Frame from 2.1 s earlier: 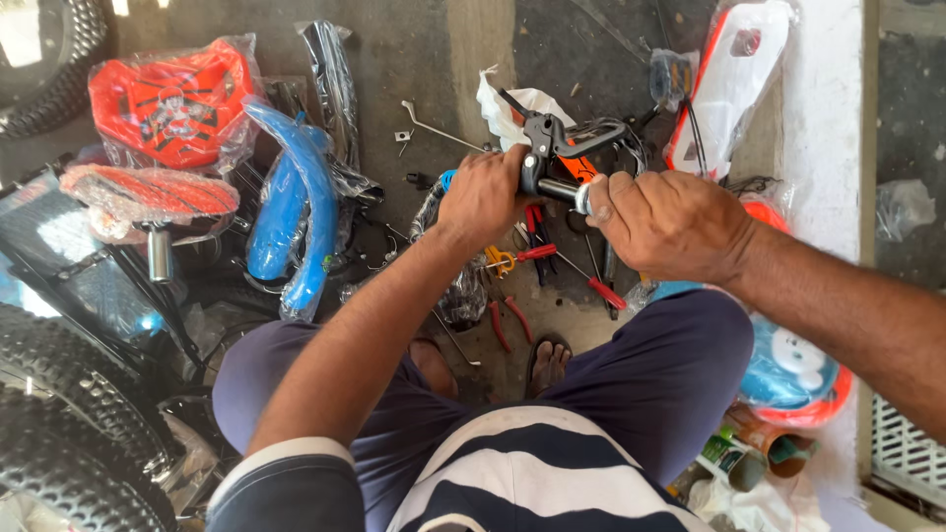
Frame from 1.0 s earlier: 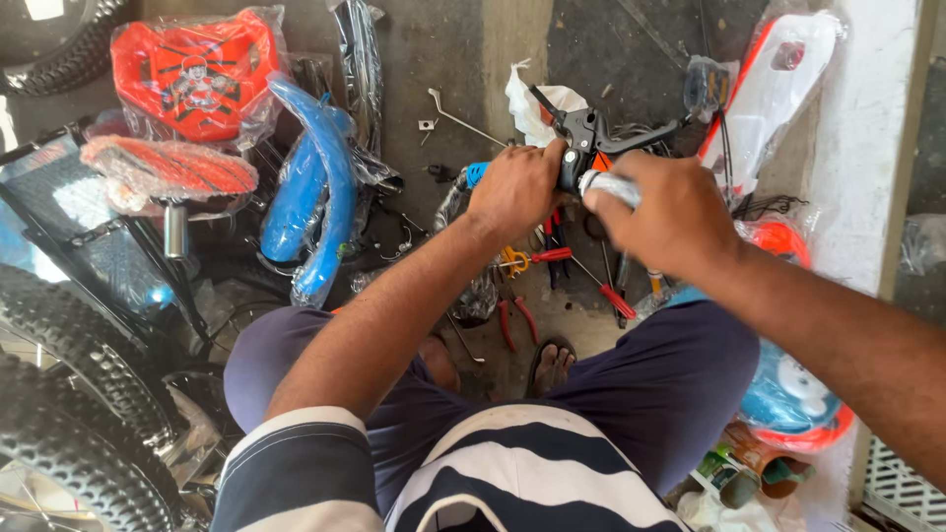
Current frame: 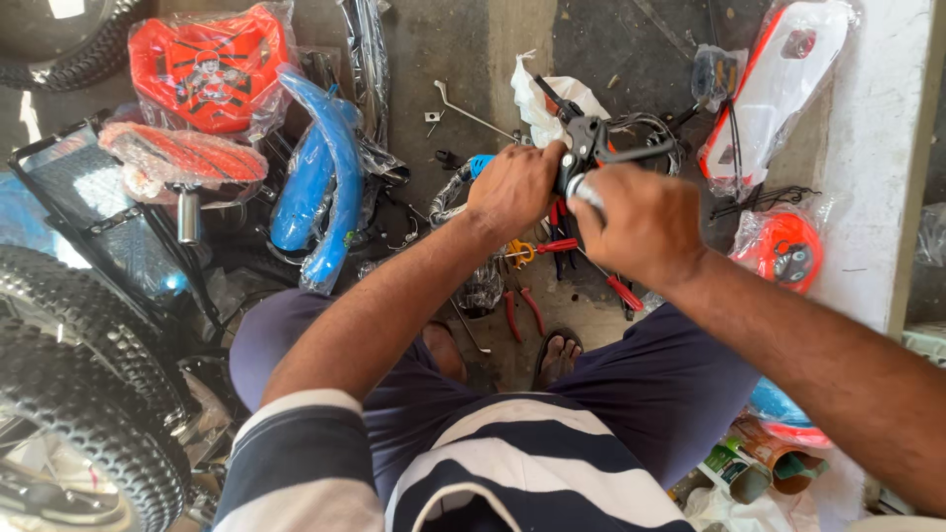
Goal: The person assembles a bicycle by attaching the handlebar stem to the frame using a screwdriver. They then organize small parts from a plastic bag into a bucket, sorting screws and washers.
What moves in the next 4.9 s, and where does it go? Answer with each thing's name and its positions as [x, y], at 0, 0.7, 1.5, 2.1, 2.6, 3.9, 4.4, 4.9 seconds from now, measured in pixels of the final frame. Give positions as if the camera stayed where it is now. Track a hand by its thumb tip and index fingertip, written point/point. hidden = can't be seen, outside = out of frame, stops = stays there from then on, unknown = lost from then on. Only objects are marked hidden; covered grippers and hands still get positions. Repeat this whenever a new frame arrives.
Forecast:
bicycle handlebar with blue pad and brake levers: [488, 168] [565, 175] [547, 186] [534, 202] [529, 204] [467, 227] [464, 236] [466, 223]
left hand: [548, 177]/[548, 162] [581, 152]/[575, 132] [521, 37]/[508, 50] [457, 57]/[450, 70] [462, 84]/[451, 99] [352, 111]/[354, 115] [336, 129]/[341, 131] [333, 122]/[340, 124]
right hand: [575, 203]/[594, 192] [565, 250]/[602, 182] [560, 246]/[577, 219] [592, 295]/[588, 257] [623, 235]/[635, 211] [546, 280]/[521, 233] [569, 298]/[543, 285] [605, 240]/[554, 241]

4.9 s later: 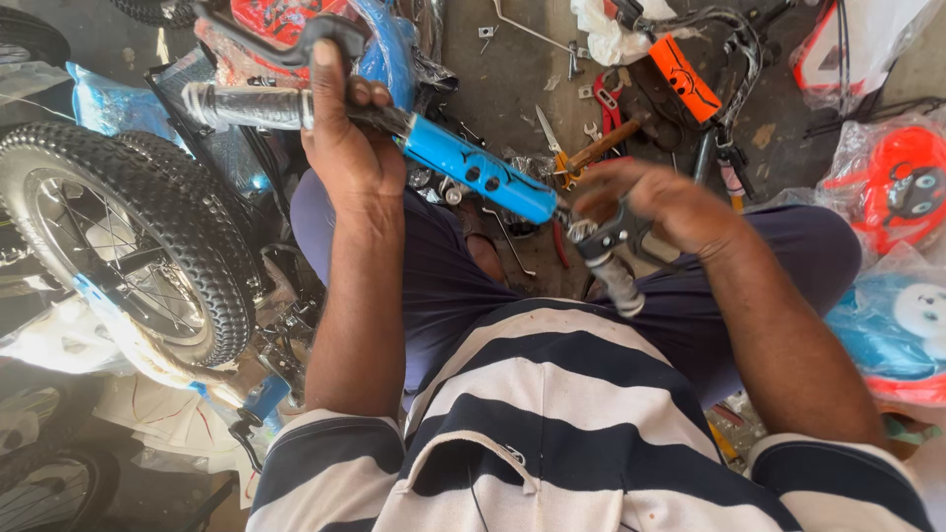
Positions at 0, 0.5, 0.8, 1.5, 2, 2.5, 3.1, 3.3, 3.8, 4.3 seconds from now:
bicycle handlebar with blue pad and brake levers: [477, 170] [392, 103] [500, 133] [487, 141] [481, 107] [473, 140] [476, 108] [483, 87] [458, 120] [438, 142]
red-handled screwdriver: [593, 163] [593, 163] [593, 163] [593, 163] [593, 163] [593, 163] [593, 163] [593, 163] [572, 180] [595, 190]
left hand: [321, 59]/[336, 61] [148, 4]/outside outside/[350, 8] outside/[329, 1] outside outside/[344, 30] outside outside [438, 2]/outside [412, 37]/[371, 30]
right hand: [639, 189]/[586, 190] [608, 149]/[576, 155] [583, 130]/[519, 155] [561, 152]/[539, 151] [701, 119]/[623, 133] [552, 222]/[539, 201] [585, 138]/[572, 140] [609, 167]/[611, 154] [587, 198]/[586, 200] [603, 203]/[602, 180]

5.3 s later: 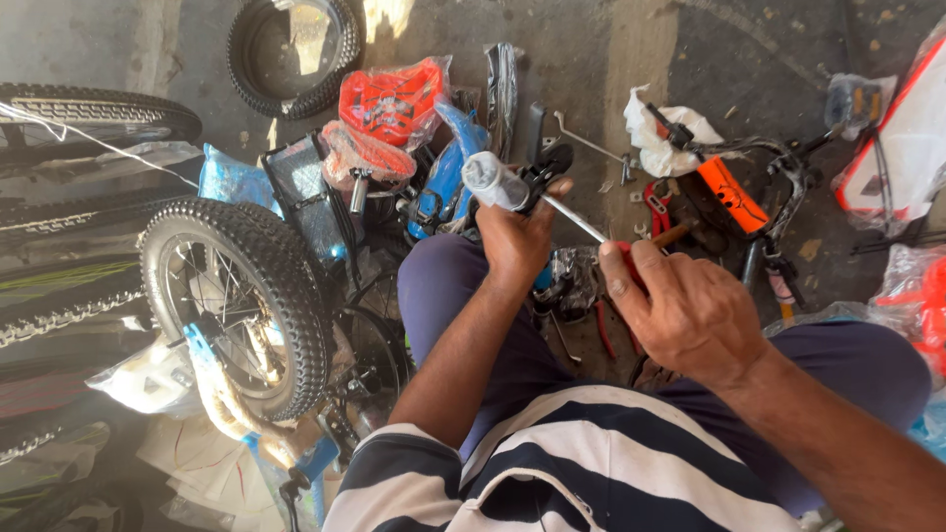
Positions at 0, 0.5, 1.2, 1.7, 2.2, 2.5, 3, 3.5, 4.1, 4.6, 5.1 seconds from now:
bicycle handlebar with blue pad and brake levers: [538, 263] [536, 247] [550, 264] [553, 264] [558, 261] [557, 261] [560, 265] [563, 264] [457, 250] [459, 278] [468, 258]
red-handled screwdriver: [606, 242] [612, 239] [628, 252] [630, 249] [623, 240] [623, 244] [628, 250] [630, 251] [692, 314] [625, 340] [619, 336]
left hand: [561, 187]/[544, 179] [579, 185]/[529, 165] [574, 200]/[565, 186] [576, 193]/[549, 181] [572, 195]/[549, 185] [573, 198]/[559, 185] [576, 204]/[560, 193] [571, 204]/[556, 190] [266, 193]/[175, 185] [350, 193]/[286, 195] [364, 156]/[296, 154]
right hand: [629, 272]/[610, 232] [630, 269]/[627, 234] [639, 259]/[639, 230] [626, 273]/[630, 236] [633, 274]/[619, 236] [627, 245]/[616, 229] [630, 265]/[625, 245] [627, 262]/[621, 240] [693, 342]/[694, 300] [634, 362]/[631, 336] [626, 361]/[622, 336]

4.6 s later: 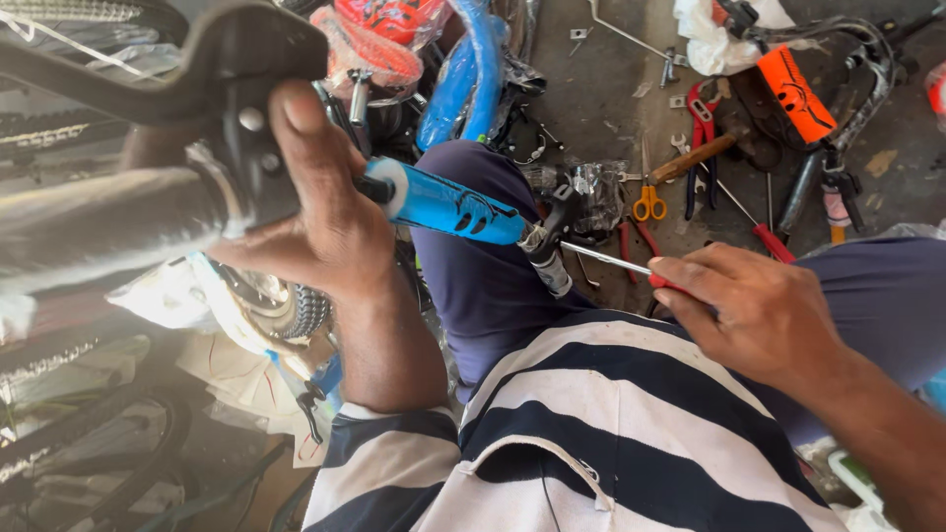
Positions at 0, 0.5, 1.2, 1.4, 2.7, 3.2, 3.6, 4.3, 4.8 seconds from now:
bicycle handlebar with blue pad and brake levers: [448, 204] [446, 192] [456, 193] [450, 194] [454, 191] [441, 203] [441, 212] [448, 203] [482, 113]
red-handled screwdriver: [650, 273] [642, 271] [625, 256] [627, 262] [635, 267] [642, 272] [635, 274] [623, 266] [720, 253]
left hand: [293, 94]/[213, 100] [301, 39]/[211, 39] [318, 46]/[205, 23] [317, 58]/[228, 31] [321, 71]/[224, 59] [286, 81]/[234, 69] [291, 96]/[213, 72] [334, 104]/[236, 89] [228, 30]/[313, 67]
right hand: [659, 295]/[659, 265] [650, 292]/[648, 263] [651, 269]/[636, 242] [634, 271]/[632, 250] [647, 298]/[636, 264] [669, 292]/[641, 267] [663, 301]/[635, 269] [636, 289]/[634, 269] [690, 267]/[720, 252]

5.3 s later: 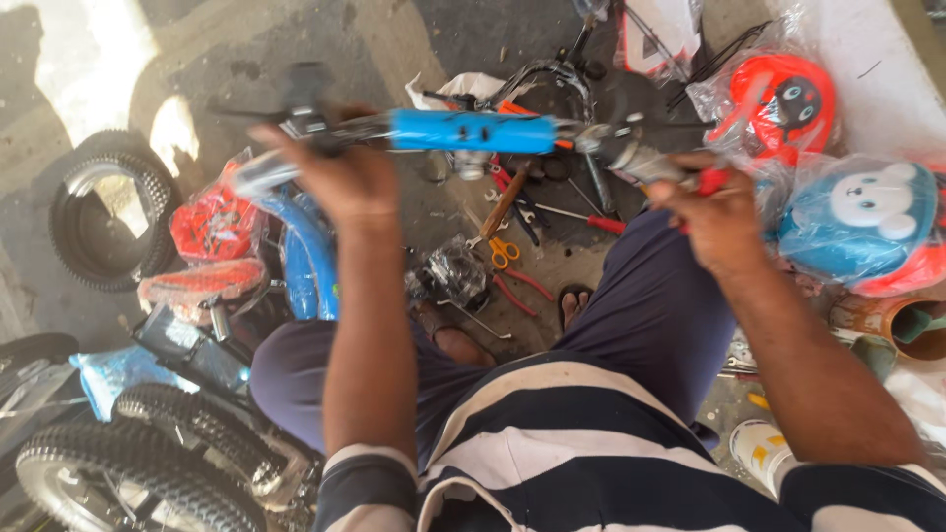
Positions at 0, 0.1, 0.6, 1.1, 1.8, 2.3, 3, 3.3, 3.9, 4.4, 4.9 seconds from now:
bicycle handlebar with blue pad and brake levers: [473, 133] [527, 112] [595, 157] [582, 146] stops
red-handled screwdriver: [718, 174] [780, 146] [735, 202] [651, 222] [541, 247] [528, 240] stops
left hand: [251, 134]/[300, 105] [325, 109]/[375, 82] [484, 237]/[472, 217] [388, 295]/[353, 257] [459, 281]/[448, 240] [467, 271]/[466, 241] [480, 256]/[478, 244] [491, 258]/[486, 251] [490, 267]/[487, 257] [492, 271]/[491, 257] [491, 276]/[493, 261]
right hand: [658, 189]/[670, 163] [700, 171]/[721, 148] [698, 207]/[719, 193] [701, 144]/[712, 123] [551, 247]/[545, 234] [438, 254]/[433, 242] [414, 278]/[387, 270] [384, 364]/[346, 326] [379, 395]/[320, 332] [362, 381]/[322, 330] [410, 297]/[371, 283]

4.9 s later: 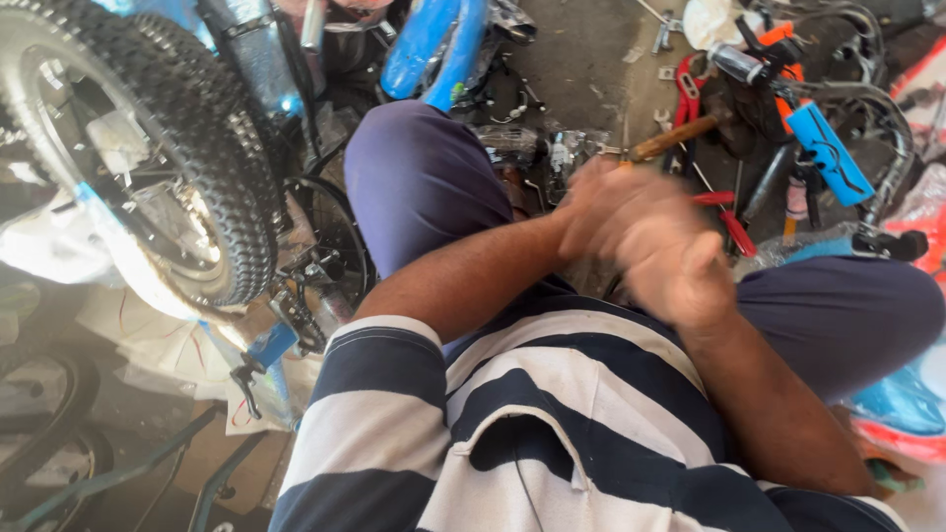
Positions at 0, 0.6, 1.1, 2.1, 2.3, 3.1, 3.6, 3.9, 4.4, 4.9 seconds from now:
left hand: [648, 217]/[659, 203] [648, 239]/[670, 223] [654, 237]/[673, 219] [641, 237]/[663, 235] [640, 239]/[664, 245] [605, 265]/[633, 237] [611, 266]/[640, 232] [611, 260]/[629, 236] [568, 244]/[563, 238] [518, 145]/[528, 121]
right hand: [706, 237]/[636, 170] [827, 242]/[740, 159] [786, 252]/[671, 173] [779, 265]/[670, 178] [690, 235]/[662, 159] [762, 271]/[761, 278] [770, 316]/[766, 323] [907, 308]/[900, 315] [565, 151]/[615, 113] [540, 182]/[603, 150]

